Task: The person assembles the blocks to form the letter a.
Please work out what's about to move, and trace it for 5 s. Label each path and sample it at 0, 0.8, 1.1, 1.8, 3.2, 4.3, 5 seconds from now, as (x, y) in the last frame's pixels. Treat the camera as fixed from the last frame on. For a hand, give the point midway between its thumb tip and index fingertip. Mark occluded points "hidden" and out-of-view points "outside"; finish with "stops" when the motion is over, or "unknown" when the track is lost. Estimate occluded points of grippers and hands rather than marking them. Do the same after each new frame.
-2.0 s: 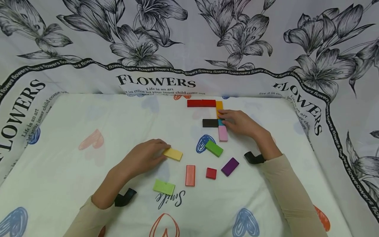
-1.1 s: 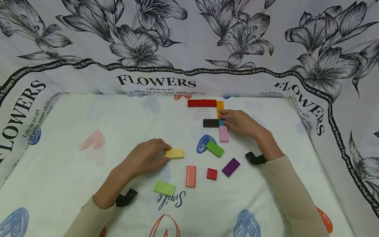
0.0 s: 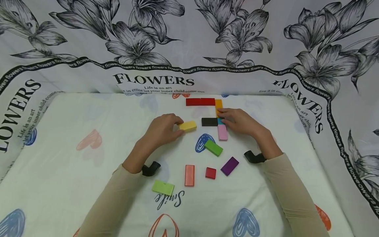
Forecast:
left hand: (179, 128) (184, 126) (185, 126) (185, 126) (188, 129) (183, 129) (170, 144)

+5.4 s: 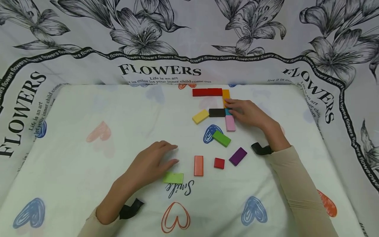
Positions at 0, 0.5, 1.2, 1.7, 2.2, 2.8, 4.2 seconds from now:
light green rectangular block: (173, 178) (173, 177) (170, 174) (171, 155) (181, 140) (187, 134) (192, 133)
left hand: (173, 155) (167, 176) (162, 177) (162, 161) (173, 145) (182, 142) (188, 139)

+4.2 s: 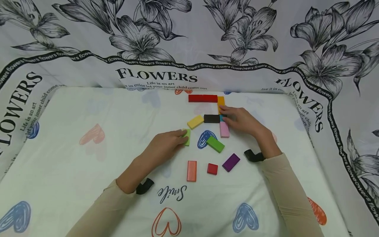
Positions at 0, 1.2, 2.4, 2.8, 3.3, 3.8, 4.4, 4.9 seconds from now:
coral orange rectangular block: (192, 171) (192, 171) (192, 172) (194, 168) (195, 166) (200, 155) stops
left hand: (182, 143) (186, 143) (184, 170) (184, 166) (187, 165) (192, 154) stops

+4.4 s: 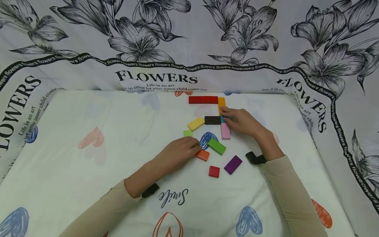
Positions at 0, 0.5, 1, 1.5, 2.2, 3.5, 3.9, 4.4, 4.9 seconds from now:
left hand: (193, 155) (194, 154) (195, 154) (193, 146) stops
right hand: (218, 116) (218, 115) (219, 115) (219, 115) (219, 116) (218, 116) (217, 116) (216, 124) (215, 141)

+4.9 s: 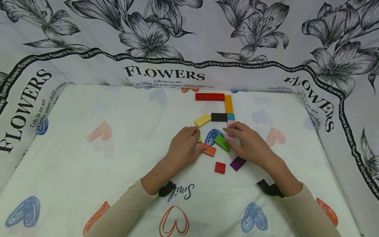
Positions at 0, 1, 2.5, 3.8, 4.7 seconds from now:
green rectangular block: (223, 143) (225, 144) (246, 148) stops
right hand: (221, 137) (225, 148) (248, 152) (236, 162) (215, 171)

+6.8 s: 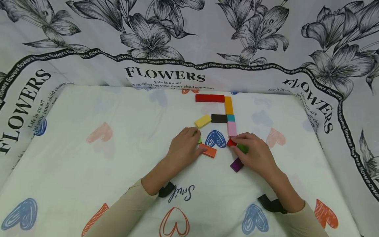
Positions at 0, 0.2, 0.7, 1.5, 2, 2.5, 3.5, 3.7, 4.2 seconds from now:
purple rectangular block: (237, 165) (237, 165) (237, 165) (237, 165) (237, 165) (241, 163) (232, 160) (230, 158) (226, 155)
right hand: (229, 145) (229, 145) (230, 144) (232, 145) (237, 160) (238, 163) (231, 159) (228, 156) (224, 153)

